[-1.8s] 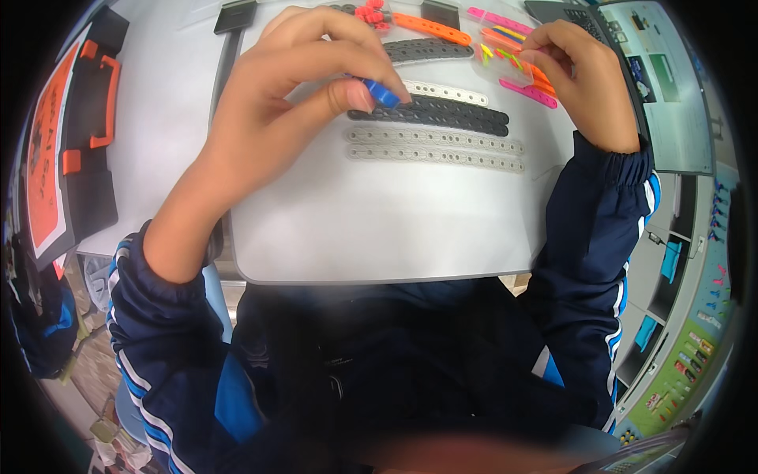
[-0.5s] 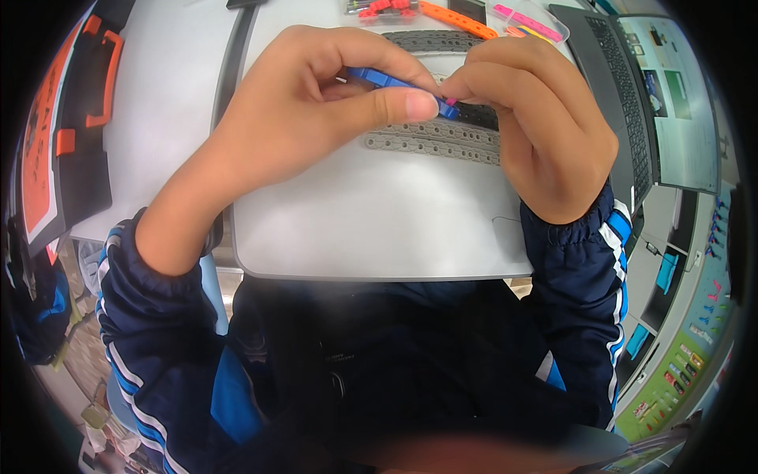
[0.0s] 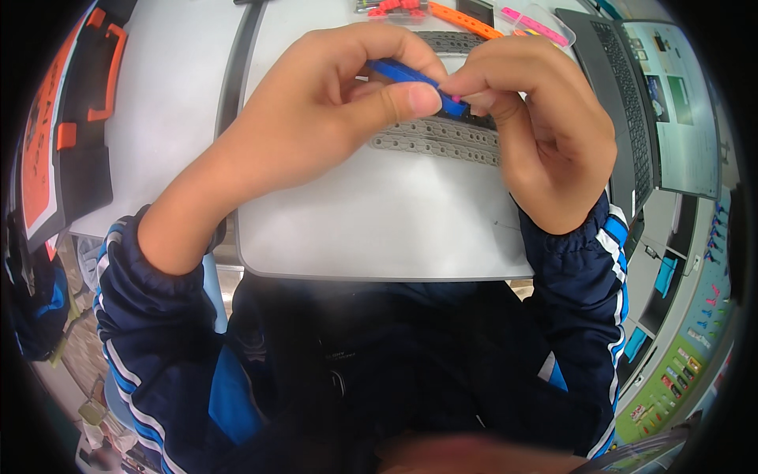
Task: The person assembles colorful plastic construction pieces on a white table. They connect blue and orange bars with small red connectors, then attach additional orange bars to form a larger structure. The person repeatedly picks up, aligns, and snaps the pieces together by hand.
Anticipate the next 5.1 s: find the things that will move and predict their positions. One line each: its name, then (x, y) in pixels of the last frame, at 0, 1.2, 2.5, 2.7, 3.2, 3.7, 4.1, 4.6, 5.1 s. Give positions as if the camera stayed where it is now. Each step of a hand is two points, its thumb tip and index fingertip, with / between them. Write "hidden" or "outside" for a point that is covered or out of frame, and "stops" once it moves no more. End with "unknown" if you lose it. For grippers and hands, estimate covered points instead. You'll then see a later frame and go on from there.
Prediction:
blue perforated bar: (417, 83) (420, 62) (505, 57) (504, 58) (503, 60) (500, 58) (505, 55) (487, 70) (461, 91)
pink connector pin: (456, 98) (469, 72) hidden hidden hidden hidden (538, 57) (529, 65) (502, 77)
pink connector pin: hidden hidden hidden hidden hidden hidden outside (467, 16) hidden
clear box of red and gray connectors: (393, 8) (393, 8) (392, 10) (379, 14) (392, 17) (398, 20) (406, 19) stops
left hand: (441, 107)/(441, 87) (450, 88)/(456, 60) (321, 9)/outside (325, 5)/outside (362, 12)/(362, 6) (371, 21)/(366, 15) outside (442, 19)/(457, 5) (466, 71)/(487, 50)
right hand: (486, 83)/(463, 79) (484, 83)/(472, 50) (536, 72)/(529, 55) (532, 71)/(527, 57) (528, 74)/(526, 55) (524, 70)/(523, 53) (535, 70)/(524, 45) (529, 75)/(510, 49) (502, 90)/(485, 62)

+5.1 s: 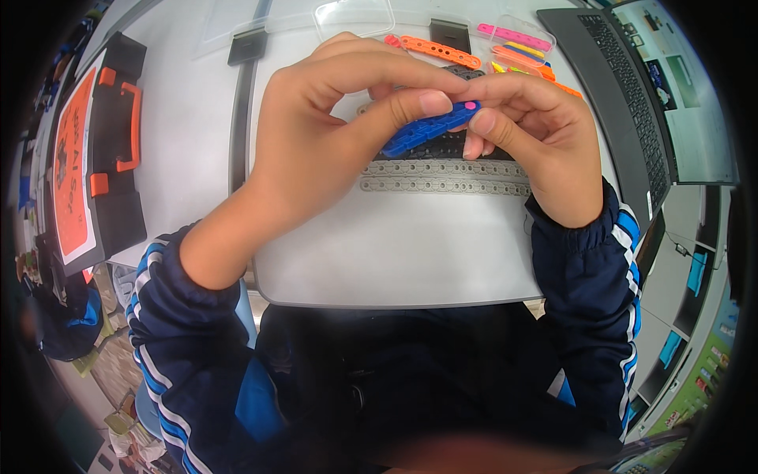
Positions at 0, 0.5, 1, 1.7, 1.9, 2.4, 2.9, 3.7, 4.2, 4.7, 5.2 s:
blue perforated bar: (431, 128) (429, 134) (435, 131) (430, 139) (428, 140) (430, 144) (428, 153) (427, 118) (435, 135) (448, 161) (453, 175)
pink connector pin: (470, 105) (466, 110) (469, 109) (464, 115) (465, 116) (468, 118) (463, 127) (463, 142) (462, 151) (465, 176) (458, 186)
pink connector pin: hidden hidden hidden hidden (450, 119) (447, 127) (448, 120) (450, 108) (443, 145) (450, 170) (448, 176)
clear box of yellow and pink pins: (512, 70) (512, 70) (512, 70) (512, 70) (512, 70) (512, 70) (512, 70) (512, 70) (512, 70) (503, 2) hidden
left hand: (428, 110)/(446, 83) (431, 118)/(437, 91) (427, 117)/(443, 94) (429, 122)/(428, 103) (431, 122)/(430, 104) (423, 127)/(422, 110) (426, 142)/(433, 119) (424, 141)/(435, 102) (413, 138)/(433, 122) (406, 155)/(442, 146) (419, 173)/(440, 159)
right hand: (471, 120)/(451, 94) (468, 122)/(451, 98) (468, 116)/(454, 94) (461, 125)/(450, 104) (462, 128)/(451, 106) (465, 129)/(449, 108) (462, 135)/(448, 116) (469, 122)/(461, 104) (582, 32)/(579, 21) outside unknown

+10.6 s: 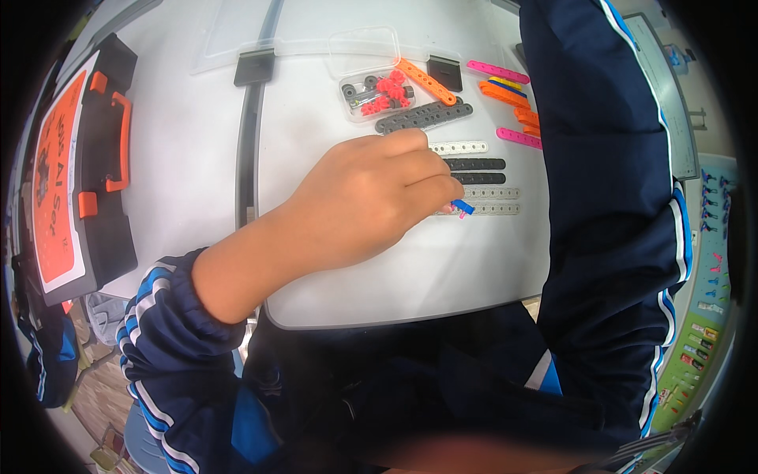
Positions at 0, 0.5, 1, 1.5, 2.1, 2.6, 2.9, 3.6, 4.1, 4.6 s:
blue perforated bar: hidden (457, 190) (384, 60) (470, 120) (492, 104) (485, 107) (483, 108) (477, 112) stops
pink connector pin: hidden (461, 202) (423, 66) (509, 126) (524, 113) (517, 116) (514, 117) (510, 120) stops
pink connector pin: hidden hidden (403, 69) (492, 121) (511, 107) (502, 111) (500, 111) (495, 115) stops
clear box of red and gray connectors: (378, 92) (378, 92) (378, 92) (378, 92) (371, 96) (371, 103) (373, 102) (355, 104) stops
right hand: outside outside (660, 67)/(632, 31) (501, 149)/(488, 120) (509, 129)/(504, 110) (502, 133)/(496, 113) (499, 136)/(496, 112) (494, 139)/(490, 119) (492, 136)/(487, 118) (491, 137)/(484, 118)

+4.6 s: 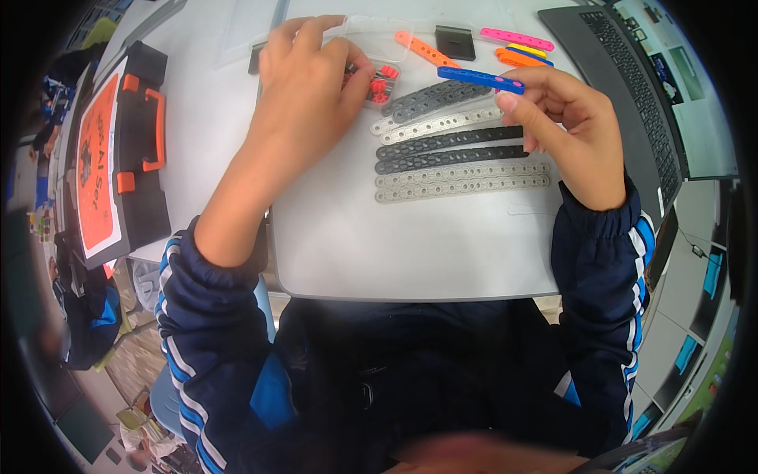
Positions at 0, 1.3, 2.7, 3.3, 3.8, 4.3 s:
blue perforated bar: (482, 79) (451, 121) (456, 114) (467, 97) (481, 83) (479, 88)
pink connector pin: (519, 84) (486, 114) (493, 108) (505, 96) (520, 85) (515, 88)
pink connector pin: (500, 79) (467, 116) (475, 108) (487, 93) (502, 81) (498, 86)
pink connector pin: hidden (437, 95) (456, 108) (467, 92) (482, 80) (479, 84)
clear box of red and gray connectors: (370, 83) (373, 91) (373, 91) (358, 82) (348, 76) (340, 67)
left hand: (360, 73)/(354, 65) (435, 114)/(439, 90) (433, 135)/(449, 101) (411, 111)/(430, 85) (341, 90)/(350, 70) (352, 95)/(342, 59)
right hand: (502, 103)/(497, 85) (476, 138)/(466, 116) (482, 131)/(475, 109) (494, 116)/(486, 93) (506, 107)/(498, 81) (500, 106)/(495, 86)

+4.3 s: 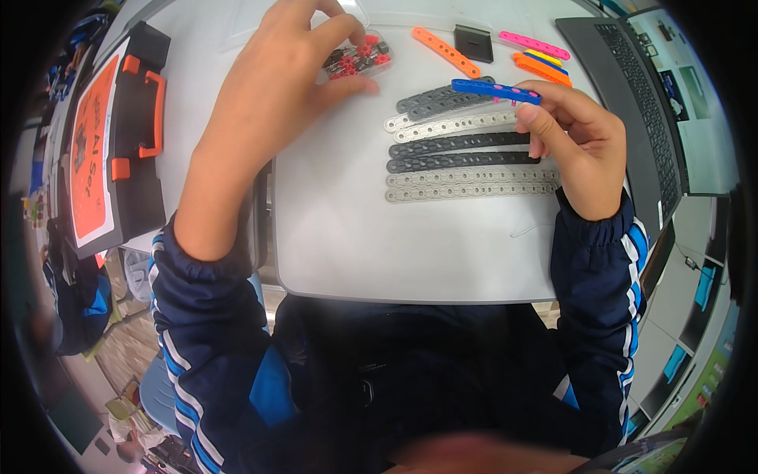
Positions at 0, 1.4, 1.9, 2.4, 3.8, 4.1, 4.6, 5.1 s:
blue perforated bar: (497, 91) (493, 92) (493, 91) (500, 85) (616, 48) (600, 41) (564, 41) (548, 49)
pink connector pin: (533, 95) (530, 95) (529, 94) (537, 93) (615, 62) (598, 56) (572, 48) (559, 57)
pink connector pin: (516, 91) (512, 92) (512, 91) (520, 87) (620, 50) (605, 46) (564, 37) (547, 48)
pink connector pin: (497, 88) (494, 88) (494, 88) (501, 81) (623, 36) (599, 33) (567, 35) (535, 40)
black perforated bar: (464, 141) (464, 141) (464, 141) (464, 141) (464, 139) (470, 140) (483, 141) (495, 136)
black perforated bar: (463, 159) (463, 159) (463, 159) (463, 159) (464, 158) (468, 154) (474, 154) (484, 156)
white perforated bar: (456, 126) (456, 126) (456, 126) (456, 126) (456, 126) (456, 126) (456, 126) (479, 104)
dark gray perforated bar: (444, 100) (444, 100) (444, 100) (444, 100) (444, 100) (444, 100) (468, 98) (467, 83)
left hand: (366, 88)/(358, 51) (348, 115)/(340, 69) (359, 109)/(348, 54) (362, 77)/(356, 38) (421, 177)/(414, 133) (427, 190)/(425, 143) (424, 179)/(440, 152) (402, 146)/(430, 140)
right hand: (518, 111)/(512, 91) (512, 114)/(510, 92) (512, 113)/(509, 93) (519, 111)/(515, 87) (622, 77)/(596, 53) (619, 67)/(597, 43) (592, 67)/(571, 47) (579, 69)/(559, 49)

